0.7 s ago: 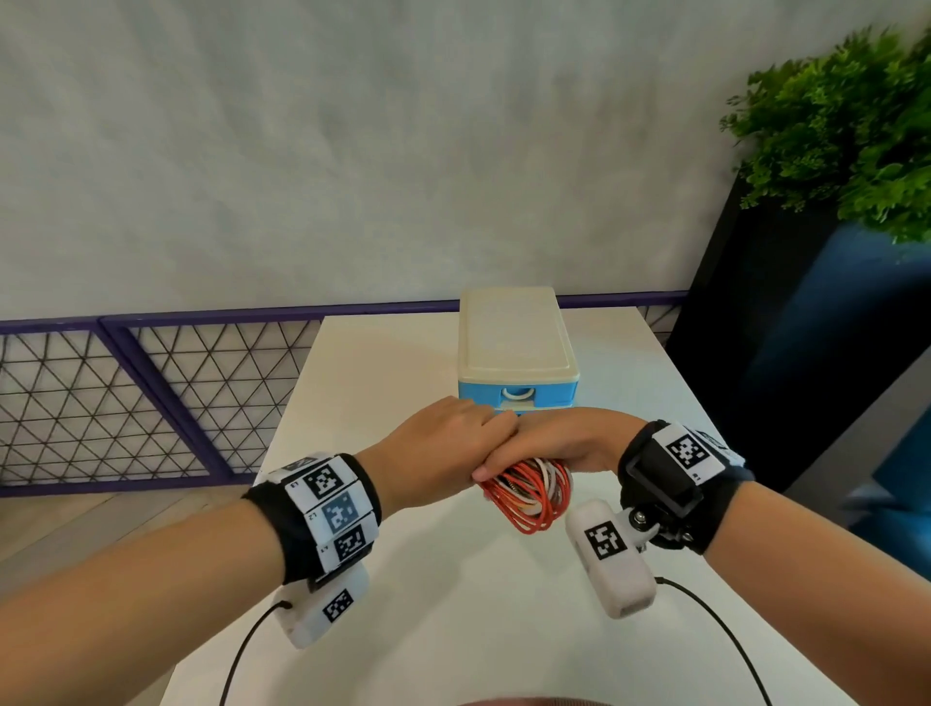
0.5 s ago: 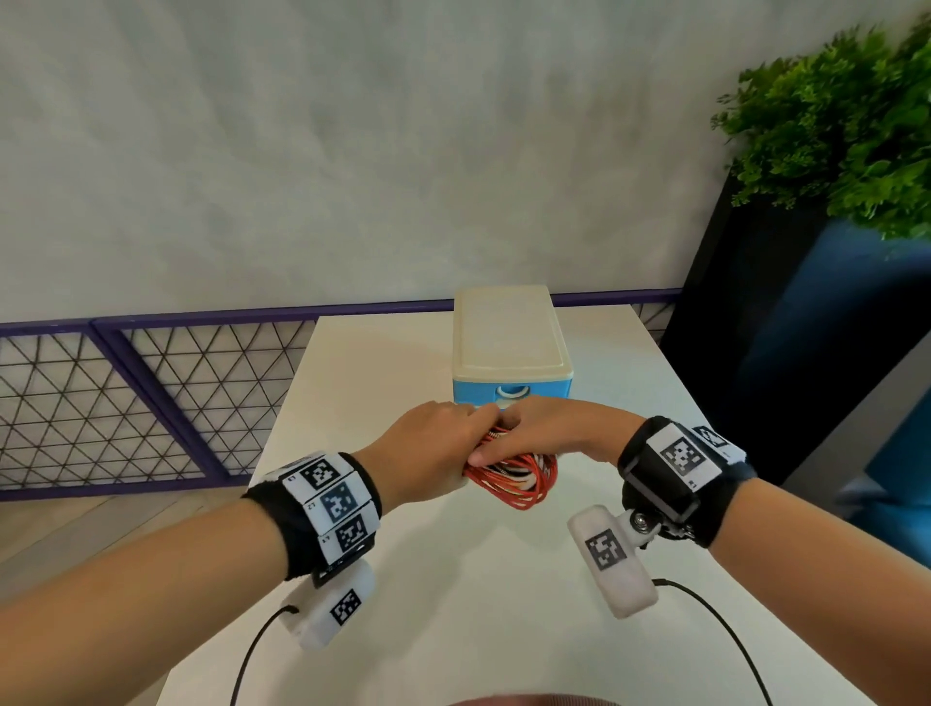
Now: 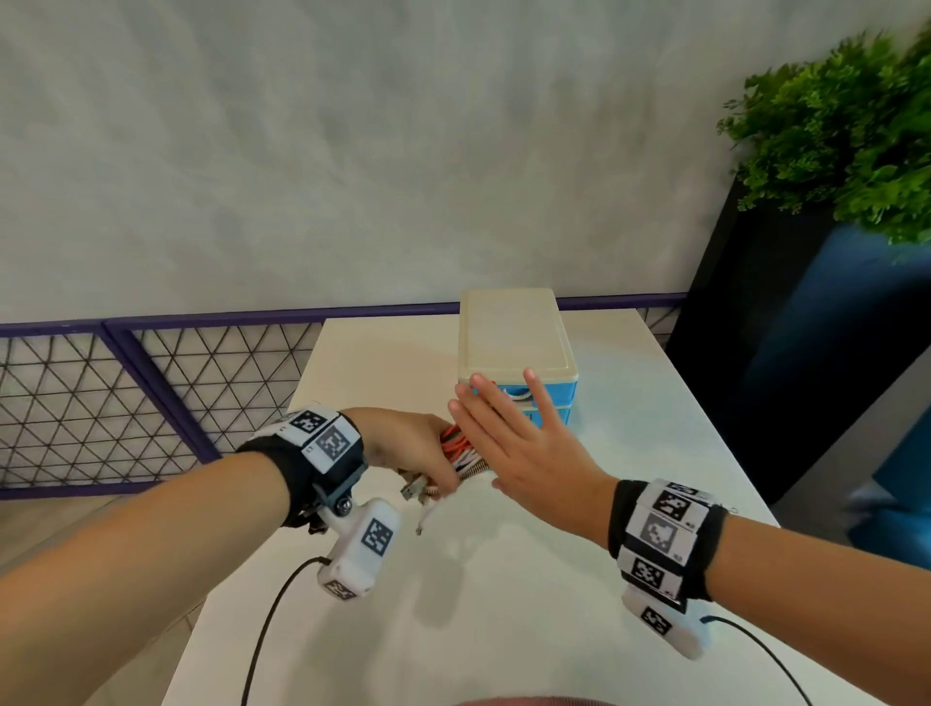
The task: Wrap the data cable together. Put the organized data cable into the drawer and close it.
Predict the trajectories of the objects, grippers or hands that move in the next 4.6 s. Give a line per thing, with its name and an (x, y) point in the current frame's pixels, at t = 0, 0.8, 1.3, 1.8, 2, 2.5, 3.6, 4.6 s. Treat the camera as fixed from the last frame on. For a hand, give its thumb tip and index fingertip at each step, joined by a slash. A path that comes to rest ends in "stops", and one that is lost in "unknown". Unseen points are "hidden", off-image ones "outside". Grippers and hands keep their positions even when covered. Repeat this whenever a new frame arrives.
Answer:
bundle of red, white and black data cables: (457, 456) (515, 438) (506, 420) (561, 368) (550, 402) (513, 403) (509, 404) (503, 418)
blue plastic drawer: (524, 395) (524, 395) (524, 395) (530, 437) (530, 447) (506, 446) (500, 449) (518, 458)
left hand: (453, 490)/(460, 480) (483, 384)/(485, 377) (457, 383)/(483, 377) (497, 465)/(492, 376) (491, 472)/(493, 384) (491, 468)/(508, 373) (488, 468)/(514, 393) (487, 450)/(498, 389)
right hand: (500, 475)/(469, 398) (531, 447)/(535, 426) (519, 448)/(530, 427) (569, 406)/(594, 400) (566, 437)/(586, 426) (523, 424)/(545, 417) (488, 430)/(529, 392) (521, 416)/(508, 380)

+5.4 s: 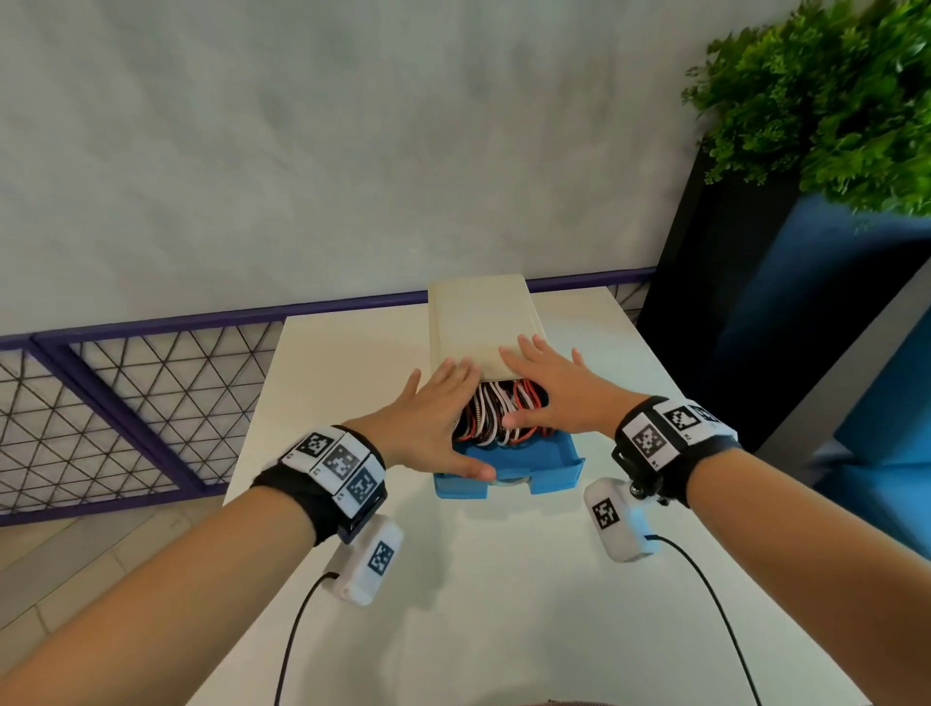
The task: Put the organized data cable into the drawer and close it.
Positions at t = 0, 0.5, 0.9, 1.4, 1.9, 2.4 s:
blue plastic drawer: (506, 451) (507, 452) (504, 451) (502, 441) (490, 434) (489, 409)
left hand: (496, 476)/(483, 368) (502, 488)/(478, 378) (501, 488)/(476, 366) (497, 441)/(481, 359) (459, 448)/(461, 364) (459, 411)/(462, 377)
right hand: (501, 418)/(504, 346) (499, 418)/(505, 349) (485, 479)/(476, 380) (501, 453)/(481, 370) (504, 442)/(498, 361) (501, 405)/(499, 370)

